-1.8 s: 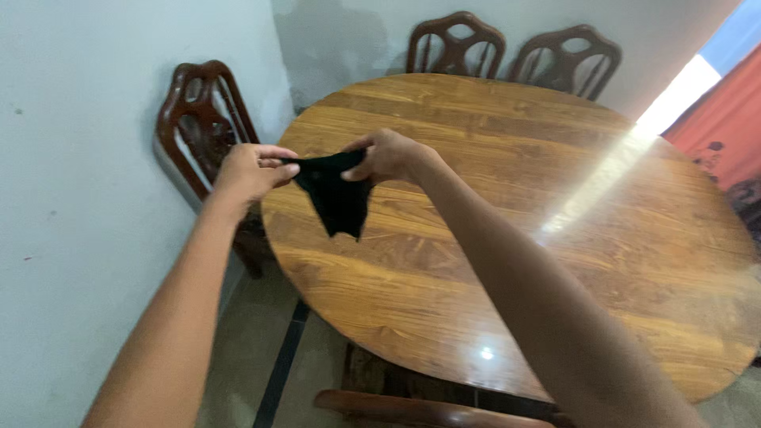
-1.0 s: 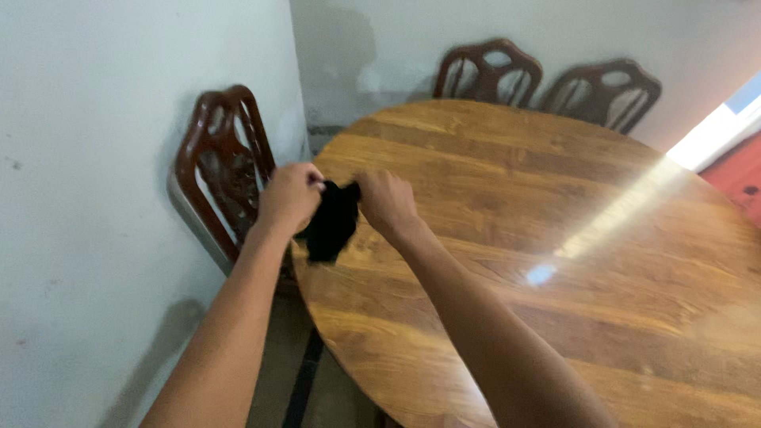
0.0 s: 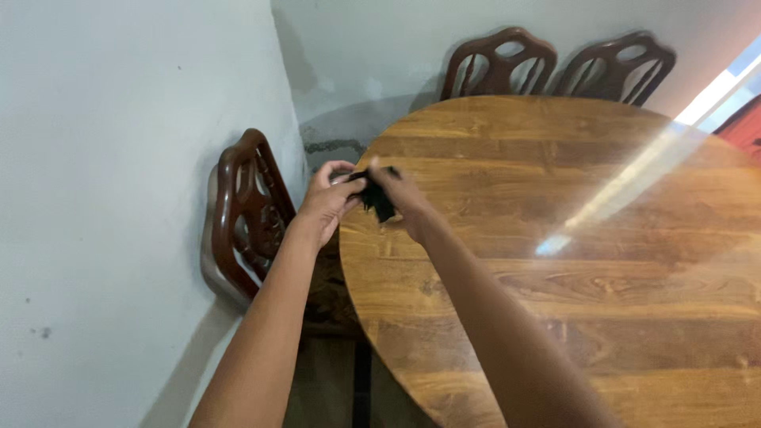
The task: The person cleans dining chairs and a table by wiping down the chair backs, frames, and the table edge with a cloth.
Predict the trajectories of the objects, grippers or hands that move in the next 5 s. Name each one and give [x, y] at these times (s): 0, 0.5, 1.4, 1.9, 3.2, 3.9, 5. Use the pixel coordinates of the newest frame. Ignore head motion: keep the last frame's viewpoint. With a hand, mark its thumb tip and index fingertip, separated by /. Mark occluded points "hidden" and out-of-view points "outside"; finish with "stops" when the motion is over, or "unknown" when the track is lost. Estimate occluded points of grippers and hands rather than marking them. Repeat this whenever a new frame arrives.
dark green cloth: [377, 194] [348, 163] [268, 175] [265, 197] [265, 196] [265, 185] [272, 174]
left hand: [363, 178]/[353, 169] [319, 148]/[325, 144] [257, 164]/[246, 171] [254, 159]/[247, 183] [255, 165]/[256, 206] [232, 168]/[235, 181] [235, 164]/[249, 192]
right hand: [365, 168]/[387, 158] [345, 155]/[341, 160] [270, 180]/[267, 170] [268, 194]/[273, 184] [272, 191]/[269, 189] [263, 178]/[256, 177] [279, 182]/[269, 169]

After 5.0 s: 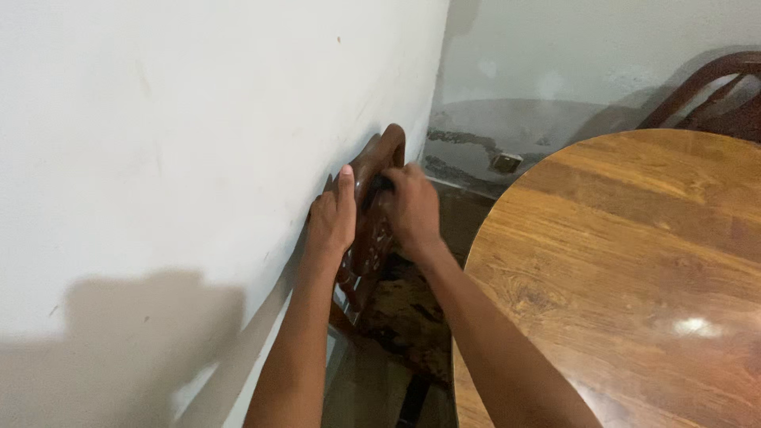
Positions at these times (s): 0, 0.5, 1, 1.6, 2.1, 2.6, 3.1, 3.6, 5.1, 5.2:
dark green cloth: [383, 184] [396, 207] [372, 198] [360, 160] [362, 151] [380, 165] [393, 175] hidden hidden hidden
left hand: [345, 165]/[347, 192] [352, 162]/[347, 192] [345, 168]/[356, 201] [346, 171]/[350, 188] [356, 151]/[358, 142] [397, 120]/[379, 126] [412, 128]/[398, 144] [396, 180]/[400, 163] [399, 202]/[392, 198] [390, 199]/[388, 191]
right hand: [389, 197]/[382, 176] [387, 211]/[391, 210] [370, 194]/[378, 184] [368, 178]/[364, 158] [376, 144]/[373, 136] [378, 137]/[379, 142] [400, 143]/[386, 155] [405, 181]/[389, 188] [380, 191]/[383, 188] [376, 188]/[380, 183]

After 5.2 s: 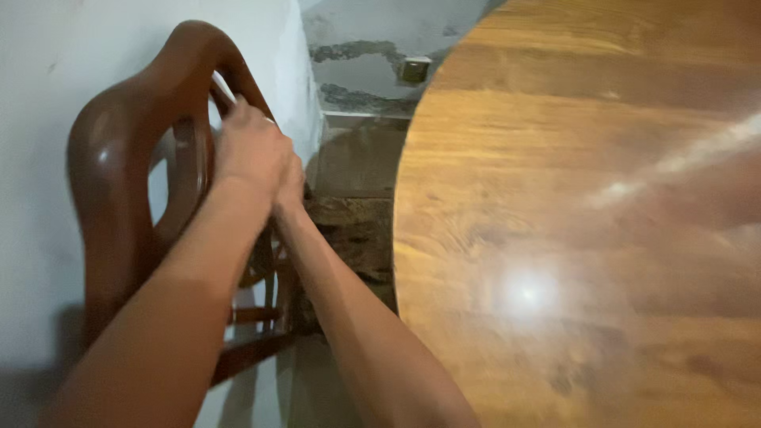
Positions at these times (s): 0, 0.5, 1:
left hand: [271, 166]/[266, 155] [225, 172]/[222, 149] [206, 219]/[213, 153]
right hand: [253, 154]/[260, 146] [218, 160]/[223, 149] [247, 189]/[255, 162]

